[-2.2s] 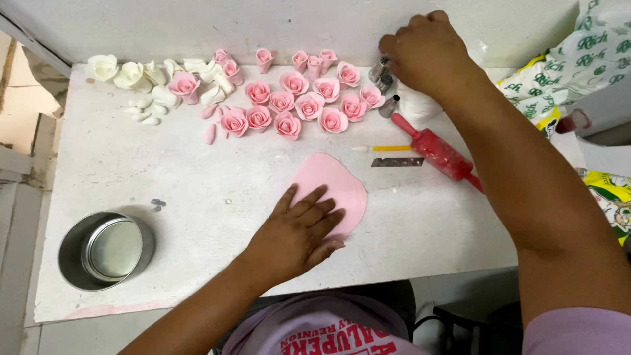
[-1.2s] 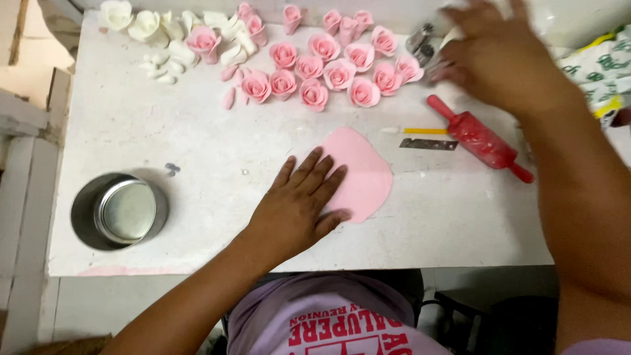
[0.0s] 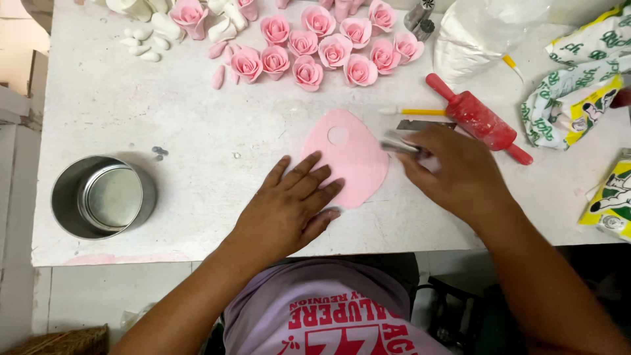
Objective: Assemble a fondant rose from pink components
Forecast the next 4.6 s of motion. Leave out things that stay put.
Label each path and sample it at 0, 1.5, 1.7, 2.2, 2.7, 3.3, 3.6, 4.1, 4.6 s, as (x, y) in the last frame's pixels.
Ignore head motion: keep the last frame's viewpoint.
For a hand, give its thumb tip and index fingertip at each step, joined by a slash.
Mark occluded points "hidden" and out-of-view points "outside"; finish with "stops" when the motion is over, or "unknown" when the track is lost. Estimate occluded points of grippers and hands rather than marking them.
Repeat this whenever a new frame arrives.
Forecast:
metal piping tip: (398, 145) (422, 180) (431, 184) (363, 151) (428, 165) (366, 178) (357, 180) (441, 194) (412, 135)
left hand: (335, 214)/(341, 183) (315, 187)/(314, 158) (315, 189)/(315, 159) (331, 202)/(332, 163) (332, 208)/(334, 172) (331, 206)/(335, 173) (332, 206)/(334, 174) (359, 220)/(329, 139) (324, 169)/(339, 152)
right hand: (405, 160)/(409, 139) (426, 186)/(430, 174) (435, 197)/(437, 182) (370, 157)/(362, 144) (435, 174)/(440, 160) (377, 188)/(366, 176) (365, 188)/(353, 174) (447, 203)/(446, 187) (404, 142)/(400, 115)

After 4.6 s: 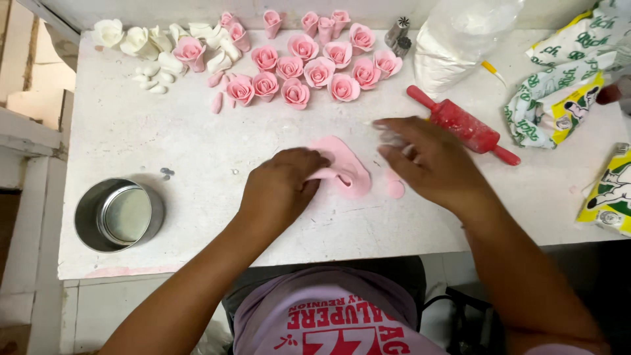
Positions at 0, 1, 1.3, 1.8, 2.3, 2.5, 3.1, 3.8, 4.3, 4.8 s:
metal piping tip: (396, 144) (434, 173) stops
pink fondant sheet: (340, 168) (386, 160) (443, 132) (538, 85) (484, 98) (482, 100) (475, 106) (467, 113) stops
small pink fondant disc: (339, 165) (339, 165) (339, 165) (339, 165) (339, 165) (339, 165) (339, 165) (339, 165) (317, 201) (318, 199)
yellow modelling tool with white tip: (402, 122) (402, 122) (402, 122) (402, 122) (402, 122) (402, 122) (402, 122) (390, 148) (372, 207) (353, 211)
left hand: (315, 180)/(327, 164) (399, 166)/(399, 136) (405, 160)/(430, 146) (358, 137)/(370, 135) (350, 140)/(363, 132) (359, 135)/(369, 128) (347, 136)/(359, 130) (340, 165)/(342, 133) (315, 211)/(309, 180) (312, 234)/(323, 200)
right hand: (384, 150)/(380, 126) (387, 133)/(373, 122) (411, 139)/(387, 116) (528, 88)/(519, 111) (462, 99)/(470, 99) (461, 99)/(473, 82) (432, 130)/(444, 103) (404, 155)/(396, 149) (380, 212)/(381, 202) (361, 215)/(357, 207)

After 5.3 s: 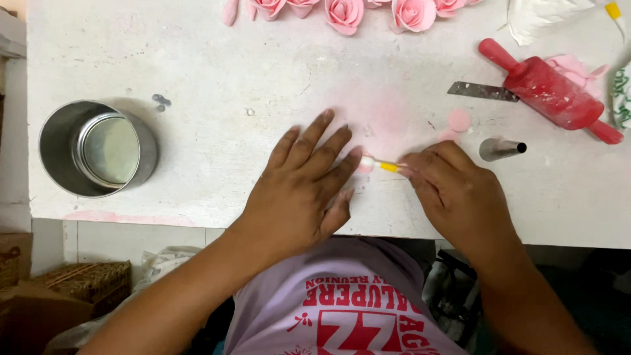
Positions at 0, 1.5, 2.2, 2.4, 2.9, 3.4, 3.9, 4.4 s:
small pink fondant disc: (363, 163) (360, 157) (375, 169) (376, 171) (372, 183) (368, 177) (374, 178) (379, 171)
yellow modelling tool with white tip: (392, 168) (402, 178) (402, 175) (403, 166) (399, 195) (398, 186) (443, 169) (401, 171)
left hand: (349, 191)/(359, 153) (346, 179)/(342, 146) (359, 214)/(378, 170) (365, 199)/(379, 158) (361, 225)/(377, 189) (366, 214)/(375, 179) (351, 225)/(357, 182) (362, 186)/(378, 147)
right hand: (408, 169)/(402, 160) (413, 192)/(414, 174) (421, 179)/(411, 171) (416, 172)/(411, 162) (408, 202)/(406, 191) (409, 190)/(404, 183) (446, 180)/(450, 163) (416, 176)/(414, 165)

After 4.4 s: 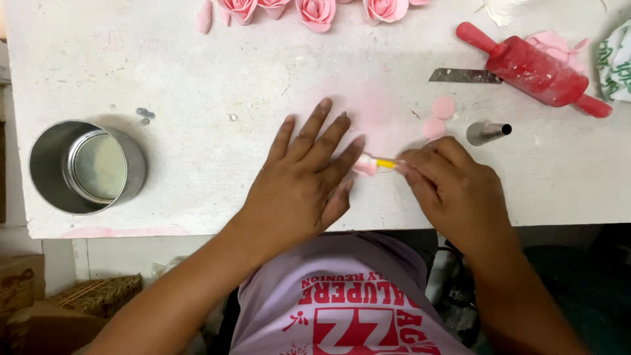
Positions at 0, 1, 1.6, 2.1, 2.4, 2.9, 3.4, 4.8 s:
small pink fondant disc: (365, 165) (363, 165) (373, 161) (359, 166) (357, 167) (357, 161) (357, 159) (347, 160)
yellow modelling tool with white tip: (389, 164) (394, 183) (402, 166) (417, 163) (389, 178) (387, 166) (393, 176) (378, 185)
left hand: (348, 181)/(362, 142) (352, 212)/(366, 173) (372, 179)/(385, 147) (356, 221)/(361, 182) (342, 210)/(353, 164) (344, 198)/(352, 156) (347, 204)/(364, 159) (334, 219)/(348, 178)
right hand: (404, 167)/(401, 156) (408, 191)/(405, 182) (419, 168)/(420, 160) (427, 175)/(431, 158) (400, 186)/(397, 178) (398, 175)/(397, 162) (406, 180)/(408, 172) (400, 189)/(385, 188)

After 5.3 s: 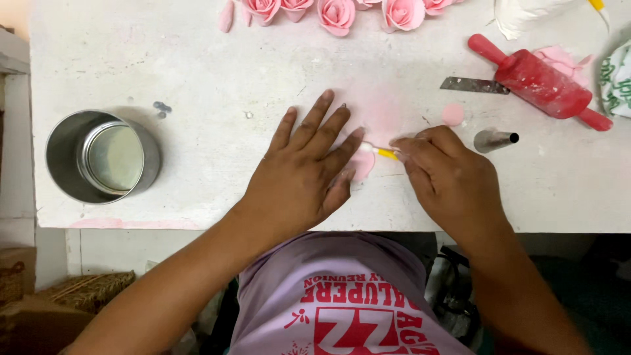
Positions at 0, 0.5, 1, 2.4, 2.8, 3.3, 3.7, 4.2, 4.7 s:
small pink fondant disc: (361, 163) (362, 159) (359, 159) (354, 94) stops
small pink fondant disc: (444, 151) (444, 151) hidden (369, 162) (367, 162) (364, 159) (362, 165) (362, 162) (361, 160)
yellow modelling tool with white tip: (390, 154) (392, 179) (394, 154) (422, 171) (397, 160) (388, 169) (383, 174) stops
left hand: (350, 174)/(361, 133) (358, 214)/(365, 172) (332, 174)/(332, 119) (360, 191)/(366, 145) (356, 187)/(365, 148) (356, 203)/(358, 162) (354, 209)/(354, 168) (349, 200)/(350, 157) (349, 206)/(348, 164)
right hand: (409, 155)/(394, 142) (406, 185)/(398, 173) (405, 164)/(403, 152) (431, 178)/(431, 168) (414, 163)/(402, 155) (400, 173)/(393, 167) (397, 182)/(388, 179) (398, 177)/(384, 164) (393, 176)/(381, 170)

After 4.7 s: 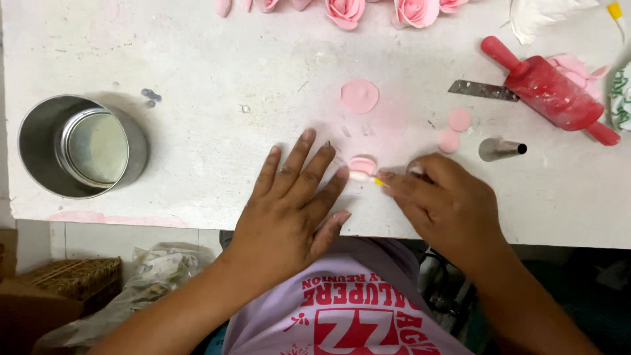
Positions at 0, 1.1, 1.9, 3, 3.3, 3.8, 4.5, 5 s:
small pink fondant disc: (362, 167) (370, 176) (375, 175) (379, 174) (381, 178) (381, 179) (382, 171) (381, 178)
yellow modelling tool with white tip: (382, 182) (420, 179) (401, 175) (407, 173) (406, 180) (408, 192) (402, 156) (426, 186)
left hand: (347, 215)/(349, 171) (369, 200)/(365, 159) (376, 230)/(374, 185) (382, 215)/(386, 168) (378, 221)/(386, 169) (370, 238)/(371, 177) (392, 205)/(376, 147) (378, 205)/(372, 137)
right hand: (394, 184)/(382, 177) (432, 190)/(433, 174) (422, 179)/(410, 171) (419, 171)/(410, 163) (421, 180)/(414, 173) (427, 199)/(422, 191) (414, 151)/(411, 143) (436, 195)/(439, 184)

